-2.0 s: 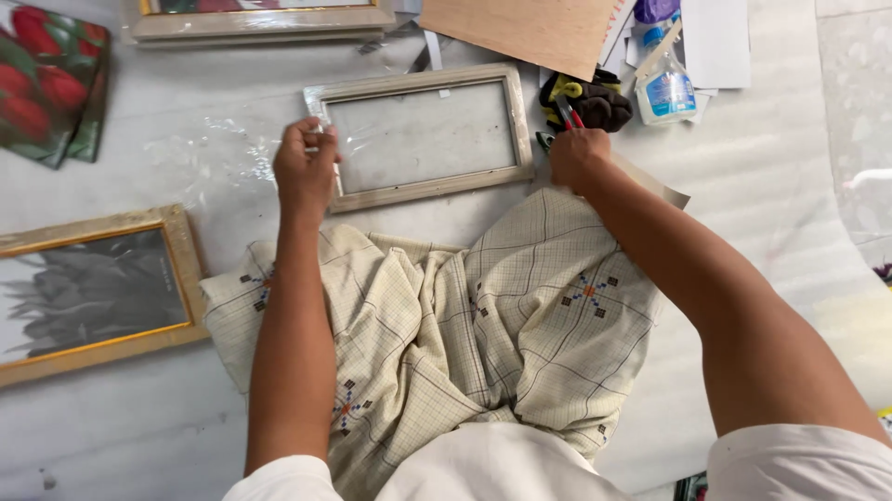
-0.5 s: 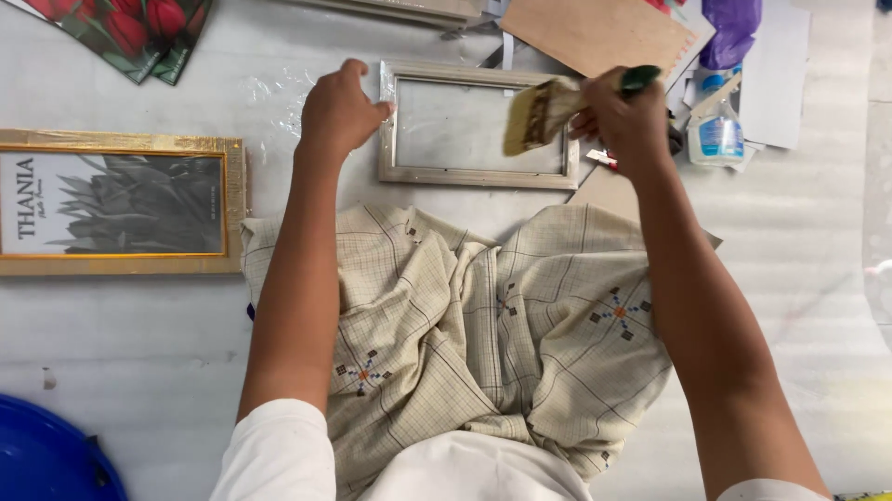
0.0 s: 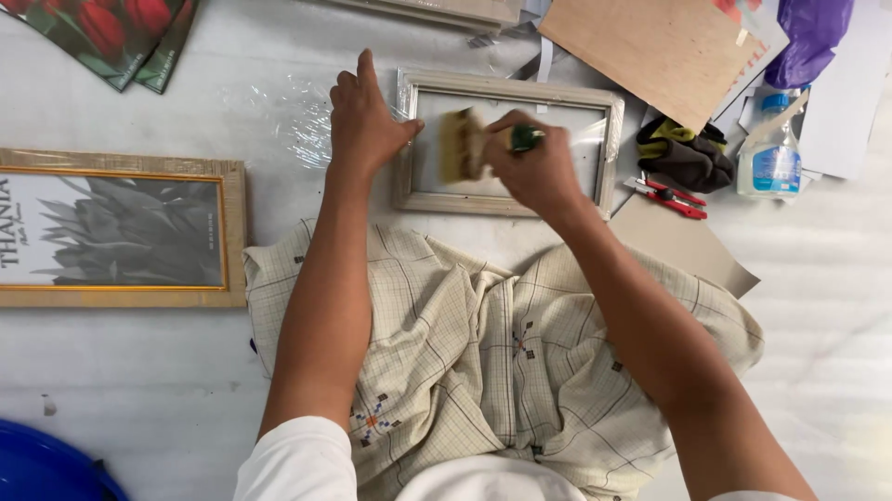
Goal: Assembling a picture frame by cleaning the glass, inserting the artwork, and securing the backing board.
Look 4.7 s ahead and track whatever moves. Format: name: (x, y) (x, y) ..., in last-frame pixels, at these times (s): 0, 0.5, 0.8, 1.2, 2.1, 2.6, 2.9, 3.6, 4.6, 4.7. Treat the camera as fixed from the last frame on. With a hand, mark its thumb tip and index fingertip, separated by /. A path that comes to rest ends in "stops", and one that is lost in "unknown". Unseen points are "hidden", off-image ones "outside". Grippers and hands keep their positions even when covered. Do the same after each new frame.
wide paintbrush with green-tipped handle: (481, 143) (482, 139) (469, 135) (468, 143) (607, 155) (626, 181) (517, 167) (491, 167) (639, 131) (647, 120)
left hand: (416, 123)/(363, 54) (415, 119)/(367, 61) (409, 122)/(369, 62) (403, 119)/(368, 62) (407, 102)/(360, 65) (408, 102)/(361, 68) (406, 100)/(358, 67) (396, 91)/(354, 58) stops
right hand: (489, 144)/(488, 134) (502, 125)/(498, 128) (490, 113)/(486, 118) (489, 119)/(482, 127) (621, 151)/(621, 144) (642, 145)/(650, 173) (528, 166)/(528, 147) (506, 163)/(498, 156) (653, 117)/(646, 122) (671, 100)/(664, 108)

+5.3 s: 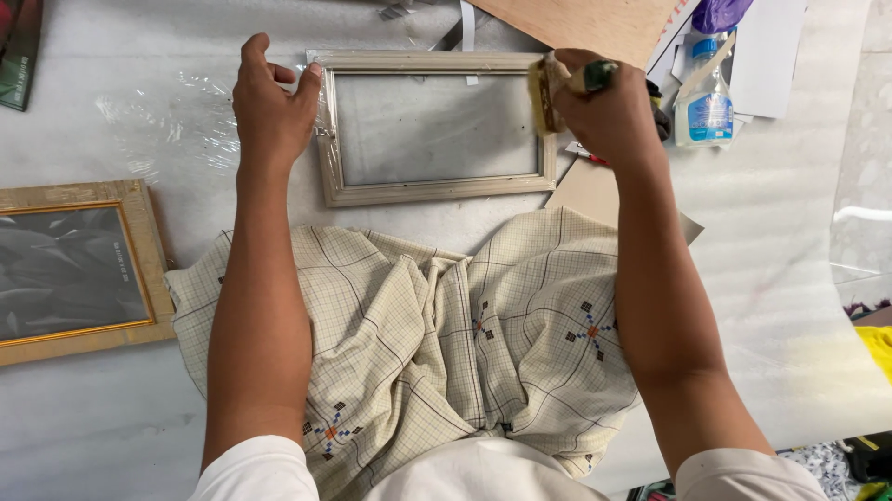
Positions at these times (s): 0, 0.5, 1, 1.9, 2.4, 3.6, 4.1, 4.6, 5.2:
wide paintbrush with green-tipped handle: (562, 89) (536, 101) (503, 93) (424, 179) (422, 126) (622, 139) (634, 190) stops
dark grey and yellow cloth: (656, 111) (656, 111) (656, 111) (656, 111) (656, 111) (656, 111) (656, 111) (771, 130) (504, 112)
left hand: (316, 69)/(263, 39) (316, 70)/(263, 41) (318, 73)/(268, 42) (313, 68)/(261, 38) (312, 62)/(259, 34) (329, 61)/(281, 35) (346, 72)/(298, 41) (375, 89)/(335, 52) (465, 111)/(469, 93)
right hand: (562, 90)/(561, 53) (539, 119)/(532, 87) (520, 107)/(505, 80) (427, 188)/(410, 173) (408, 161)/(396, 134) (611, 129)/(623, 135) (648, 151)/(687, 118) (741, 114)/(737, 102) (479, 122)/(479, 125)

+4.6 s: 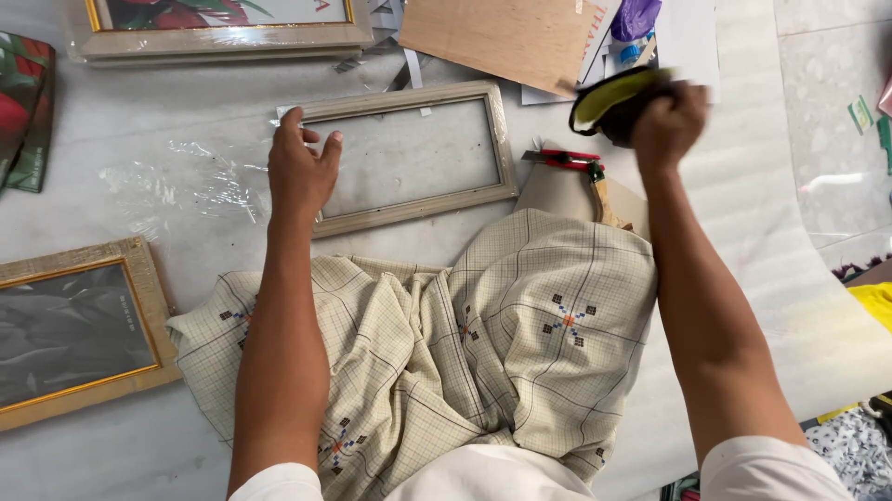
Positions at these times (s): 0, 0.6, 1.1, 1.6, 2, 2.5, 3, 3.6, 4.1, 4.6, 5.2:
dark grey and yellow cloth: (623, 106) (418, 147) (376, 165) (303, 172) (274, 121) (290, 136) (312, 190) (338, 186) (368, 159) (381, 145) (449, 182)
left hand: (337, 138)/(298, 113) (413, 142)/(417, 126) (344, 126)/(284, 93) (286, 160)/(293, 169) (285, 166)/(286, 166) (287, 166)/(284, 162) (273, 151)/(280, 156) (274, 149)/(282, 157) (275, 151)/(279, 156) (278, 153)/(277, 155) (284, 168)/(258, 142)
right hand: (672, 103)/(665, 93) (425, 148)/(426, 151) (385, 167)/(391, 164) (341, 189)/(333, 186) (319, 129)/(306, 129) (341, 128)/(333, 132) (355, 187)/(356, 195) (378, 189)/(371, 197) (407, 173)/(392, 164) (413, 171)/(400, 158) (447, 186)/(446, 152)

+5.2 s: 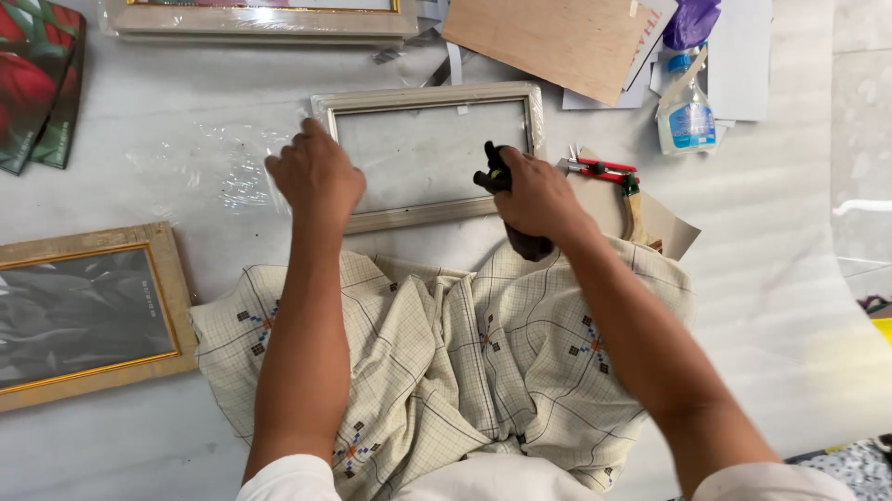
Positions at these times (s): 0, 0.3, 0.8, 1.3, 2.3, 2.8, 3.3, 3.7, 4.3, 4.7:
dark grey and yellow cloth: (513, 202) (474, 195) (462, 190) (460, 188) (503, 144) (490, 149) (370, 117) (476, 126) (335, 98) (453, 102)
left hand: (341, 166)/(318, 138) (435, 156)/(431, 138) (458, 107)/(445, 99) (464, 88)/(450, 88) (461, 158)/(493, 136) (458, 150)/(472, 150) (344, 118)/(340, 117) (460, 136)/(459, 137) (334, 109)/(318, 114) (437, 112)/(430, 116)
right hand: (503, 198)/(504, 162) (457, 191)/(466, 151) (451, 188)/(456, 159) (449, 187)/(455, 162) (651, 24)/(640, 9) (677, 14)/(655, 15) (658, 8)/(620, 23) (590, 31)/(580, 22) (609, 25)/(593, 24) (626, 25)/(608, 29)

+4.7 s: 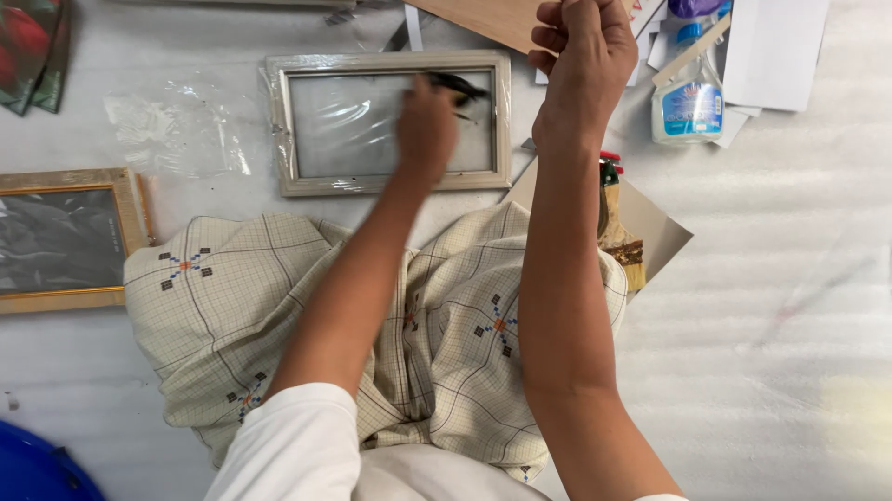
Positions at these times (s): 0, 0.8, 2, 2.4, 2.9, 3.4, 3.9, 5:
dark grey and yellow cloth: (449, 93) (457, 150) (356, 170) (446, 154) (598, 127) stops
clear glass pane: hidden hidden hidden hidden (430, 129) (420, 108) (408, 93) (404, 138)
left hand: (443, 103)/(438, 108) (436, 154)/(460, 154) (357, 163)/(352, 159) (569, 115)/(564, 82) (323, 203)/(305, 162) (352, 172)/(321, 151) (320, 162)/(294, 154) (320, 166)/(253, 145)
right hand: outside/(564, 6) outside/(558, 2) outside (594, 8)/outside (571, 5)/outside (536, 72)/(542, 83) (527, 86)/(531, 85) (585, 40)/(575, 60)

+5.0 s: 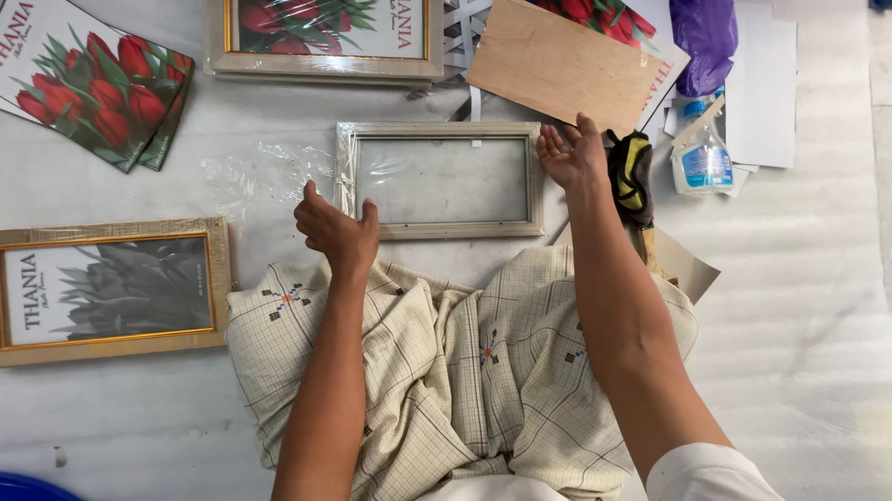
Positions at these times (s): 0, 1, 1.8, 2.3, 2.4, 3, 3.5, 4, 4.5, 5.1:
plywood backing board: (564, 67) (452, 158) (475, 167) (458, 176) (451, 177) (453, 173) (445, 170) (444, 169) (469, 121) (470, 121)
red tulip art print: (77, 77) (77, 77) (77, 77) (77, 77) (77, 77) (77, 77) (77, 77) (77, 77) (77, 77) (103, 101)
left hand: (367, 202)/(313, 182) (365, 188)/(368, 186) (332, 184)/(314, 186) (344, 203)/(303, 200) (369, 211)/(313, 201) (361, 221)/(292, 197) (360, 222)/(300, 198) (349, 190)/(292, 178) (122, 132)/(102, 162) (137, 136)/(127, 164)
right hand: (583, 113)/(571, 129) (585, 143)/(575, 146) (555, 155)/(560, 147) (530, 162)/(540, 153) (528, 165)/(537, 157) (525, 162)/(533, 155) (511, 175)/(532, 154) (522, 158)/(533, 154) (560, 124)/(557, 118) (558, 126)/(552, 126)

